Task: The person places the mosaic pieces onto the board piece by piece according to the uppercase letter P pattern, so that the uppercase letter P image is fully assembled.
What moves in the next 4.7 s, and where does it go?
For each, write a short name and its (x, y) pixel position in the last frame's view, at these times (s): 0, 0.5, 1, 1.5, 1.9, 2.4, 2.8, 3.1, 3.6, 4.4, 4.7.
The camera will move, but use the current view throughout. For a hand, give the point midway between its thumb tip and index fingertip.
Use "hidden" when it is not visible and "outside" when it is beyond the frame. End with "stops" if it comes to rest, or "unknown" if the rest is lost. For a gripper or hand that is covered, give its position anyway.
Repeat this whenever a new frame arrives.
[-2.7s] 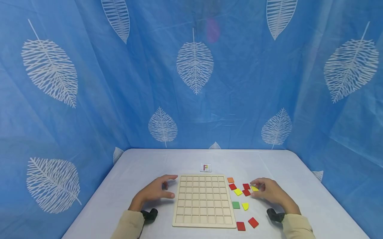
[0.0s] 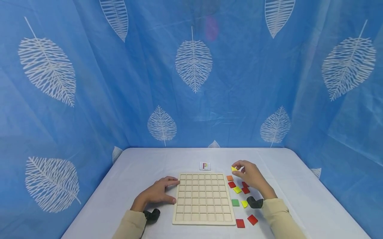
yellow quarter-circle mosaic tile: (234, 169) (221, 170) (210, 174) (208, 178) (207, 181) stops
right hand: (234, 172) (220, 172) (210, 176) (207, 180) (207, 183) (207, 184) (207, 184) (207, 184) (207, 184) (209, 179) (215, 175)

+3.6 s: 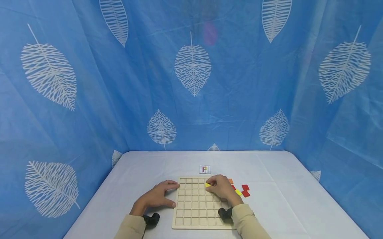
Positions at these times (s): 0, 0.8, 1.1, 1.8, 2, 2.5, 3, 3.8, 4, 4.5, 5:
right hand: (207, 187) (209, 182) (214, 177) (228, 175) (232, 176) (233, 179) (234, 181) (233, 183) (233, 183) (233, 182) (232, 180)

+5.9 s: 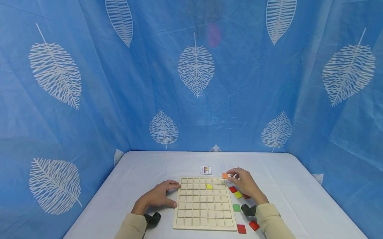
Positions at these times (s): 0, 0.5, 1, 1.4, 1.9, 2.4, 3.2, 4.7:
orange square mosaic tile: (225, 176) (221, 174) (216, 172) (211, 172) (207, 175) (204, 178) (203, 183) (203, 186)
right hand: (229, 177) (225, 175) (219, 174) (214, 174) (210, 177) (207, 180) (205, 185) (205, 187)

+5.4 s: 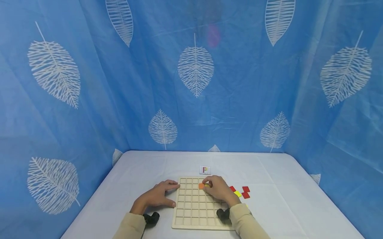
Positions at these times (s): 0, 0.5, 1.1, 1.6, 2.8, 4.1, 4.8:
right hand: (204, 187) (204, 184) (210, 178) (221, 172) (245, 174) (247, 186) (248, 189)

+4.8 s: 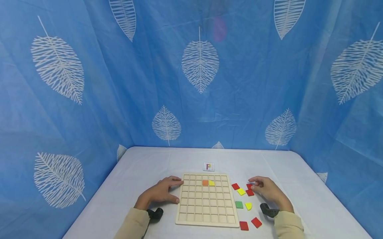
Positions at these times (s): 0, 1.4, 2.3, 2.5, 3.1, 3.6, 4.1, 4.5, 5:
red square mosaic tile: (250, 186) (250, 186) (250, 186) (250, 186) (249, 181) (247, 174) (237, 171) (229, 170) (221, 169)
right hand: (252, 186) (253, 189) (253, 189) (253, 188) (251, 185) (249, 177) (239, 174) (230, 172) (222, 172)

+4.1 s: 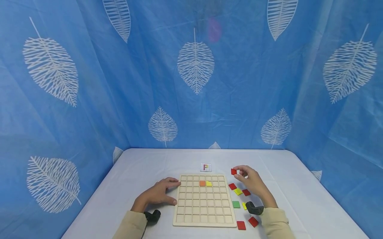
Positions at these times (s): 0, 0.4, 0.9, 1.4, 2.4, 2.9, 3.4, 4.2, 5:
red square mosaic tile: (234, 171) (226, 170) (217, 169) (207, 170) (200, 176) (198, 179) (197, 181) (196, 183) (196, 184)
right hand: (236, 174) (227, 172) (219, 172) (209, 172) (200, 178) (198, 181) (198, 182) stops

